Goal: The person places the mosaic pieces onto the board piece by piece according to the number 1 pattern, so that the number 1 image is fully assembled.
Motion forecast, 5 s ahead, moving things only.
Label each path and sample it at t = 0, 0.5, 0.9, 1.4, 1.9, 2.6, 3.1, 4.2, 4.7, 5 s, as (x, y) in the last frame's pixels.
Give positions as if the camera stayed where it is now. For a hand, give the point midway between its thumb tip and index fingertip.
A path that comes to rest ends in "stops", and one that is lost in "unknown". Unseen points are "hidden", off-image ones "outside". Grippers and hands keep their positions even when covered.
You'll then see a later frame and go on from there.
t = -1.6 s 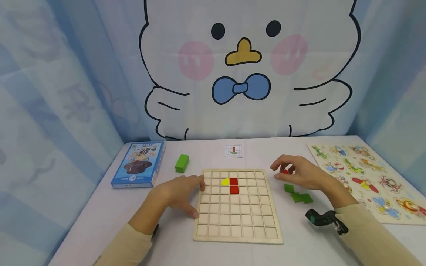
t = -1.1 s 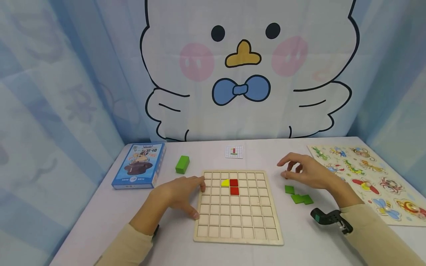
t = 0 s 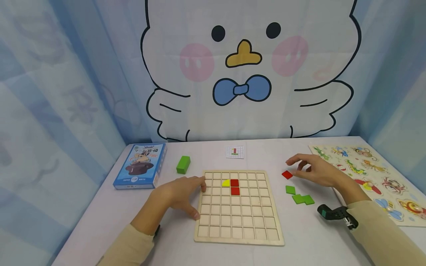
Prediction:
red square tile: (287, 174) (287, 174) (289, 176) (289, 171) (285, 168) (276, 168) (269, 171) (255, 175) (248, 179) (244, 183)
right hand: (290, 169) (288, 173) (289, 175) (289, 171) (285, 169) (278, 170) (271, 172) (255, 176) (248, 179) (244, 183)

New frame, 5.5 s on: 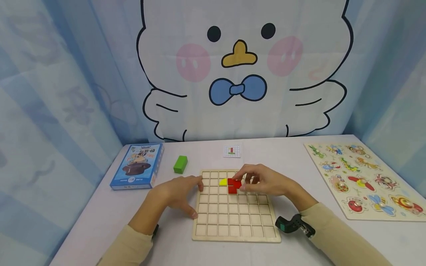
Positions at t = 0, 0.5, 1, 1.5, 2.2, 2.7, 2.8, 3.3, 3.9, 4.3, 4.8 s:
red square tile: (237, 184) (235, 188) (233, 194) (233, 197) stops
right hand: (237, 184) (236, 188) (234, 194) (234, 196) (242, 188) (263, 178) (267, 176) (284, 180) (299, 187) (304, 192) (305, 195)

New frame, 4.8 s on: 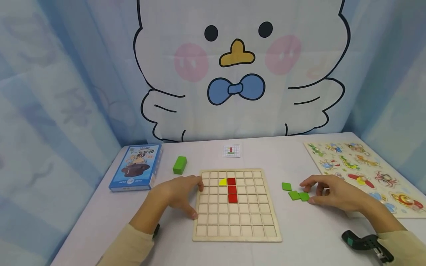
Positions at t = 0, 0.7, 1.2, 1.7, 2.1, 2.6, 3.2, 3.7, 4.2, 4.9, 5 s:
green square tile: (304, 197) (302, 185) (297, 177) (285, 174) (272, 175) (262, 177) (251, 180) (242, 186) (233, 194) (227, 202) (226, 203)
right hand: (305, 193) (302, 184) (297, 177) (286, 174) (273, 176) (263, 177) (252, 180) (244, 186) (234, 194) (227, 201) (227, 201)

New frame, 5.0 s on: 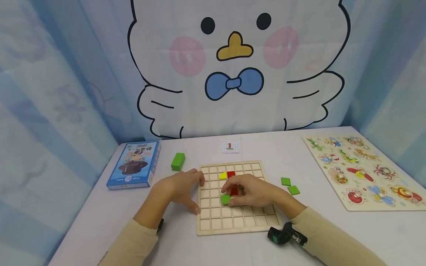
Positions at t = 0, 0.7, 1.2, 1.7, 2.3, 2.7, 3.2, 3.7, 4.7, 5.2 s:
right hand: (226, 198) (225, 200) (232, 199) (248, 191) (264, 186) (272, 186) (280, 182) (288, 178) (290, 182) (289, 186)

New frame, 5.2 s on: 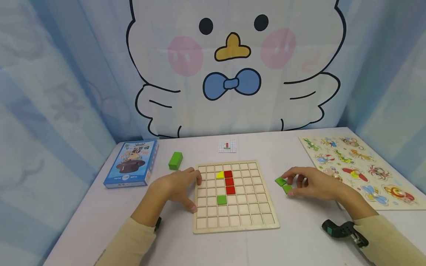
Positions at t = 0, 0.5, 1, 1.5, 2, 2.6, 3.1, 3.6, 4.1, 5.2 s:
green square tile: (288, 189) (288, 188) (283, 180) (278, 172) (266, 167) (256, 169) (250, 171) (240, 176) (234, 180) (232, 195)
right hand: (285, 185) (286, 185) (284, 178) (279, 172) (268, 168) (258, 170) (251, 173) (241, 177) (235, 180) (231, 195)

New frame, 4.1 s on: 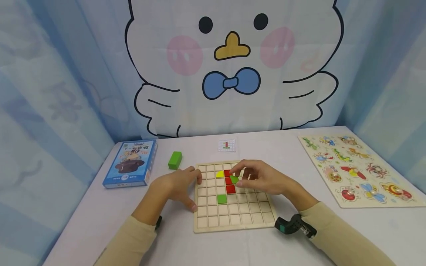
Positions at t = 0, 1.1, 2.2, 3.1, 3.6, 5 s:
green square tile: (234, 180) (232, 195) stops
right hand: (236, 180) (232, 195) (236, 194) (252, 179) (257, 176) (275, 174)

